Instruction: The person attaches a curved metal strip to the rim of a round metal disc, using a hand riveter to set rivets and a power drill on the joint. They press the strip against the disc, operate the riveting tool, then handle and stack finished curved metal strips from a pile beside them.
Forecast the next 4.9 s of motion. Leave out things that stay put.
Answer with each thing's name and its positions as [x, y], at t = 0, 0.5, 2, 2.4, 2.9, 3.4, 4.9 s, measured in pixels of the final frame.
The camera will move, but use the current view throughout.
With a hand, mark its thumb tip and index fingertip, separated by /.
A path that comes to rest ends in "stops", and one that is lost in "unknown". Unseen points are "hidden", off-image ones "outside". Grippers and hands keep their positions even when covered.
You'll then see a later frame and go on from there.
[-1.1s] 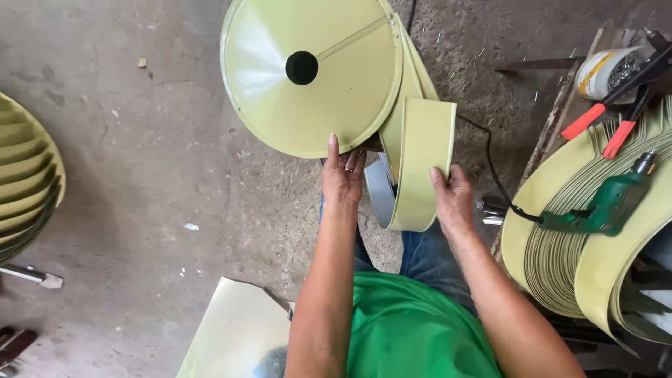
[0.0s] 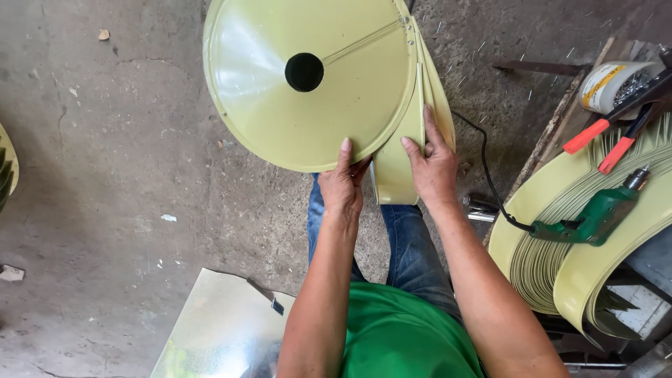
green corded power drill: [601, 215] [601, 215] [601, 215] [601, 215] [601, 215] [601, 215] [602, 242]
left hand: [346, 144]/[339, 136] [346, 145]/[343, 137] [345, 141]/[341, 135] [346, 138]/[342, 130] [378, 172]/[363, 175] [397, 127]/[405, 16] [375, 136]/[364, 20]
right hand: [403, 142]/[430, 106] [400, 137]/[426, 99] [401, 132]/[425, 90] [403, 130]/[427, 89] [403, 132]/[427, 93] [411, 142]/[440, 100] [579, 266]/[565, 257]

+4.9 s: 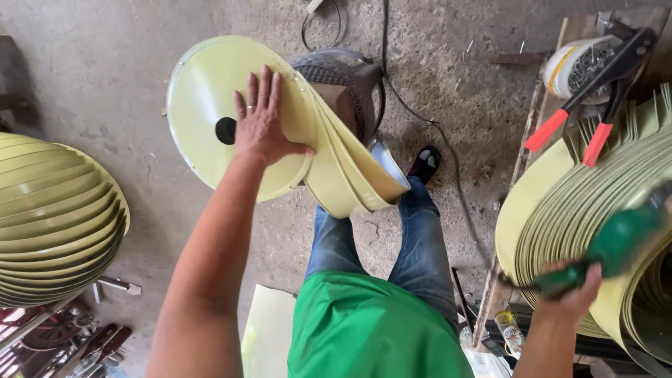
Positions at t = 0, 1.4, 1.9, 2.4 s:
round pale green metal disc with attached blades: [239, 120] [257, 121] stops
green corded power drill: [614, 244] [370, 113] [412, 99] [409, 136]
left hand: [310, 159]/[275, 71] [330, 156]/[301, 71] [332, 160]/[306, 75] [325, 164]/[301, 78]
right hand: [601, 275]/[586, 265] [352, 141]/[374, 95] [418, 88]/[421, 79] [446, 127]/[413, 130]

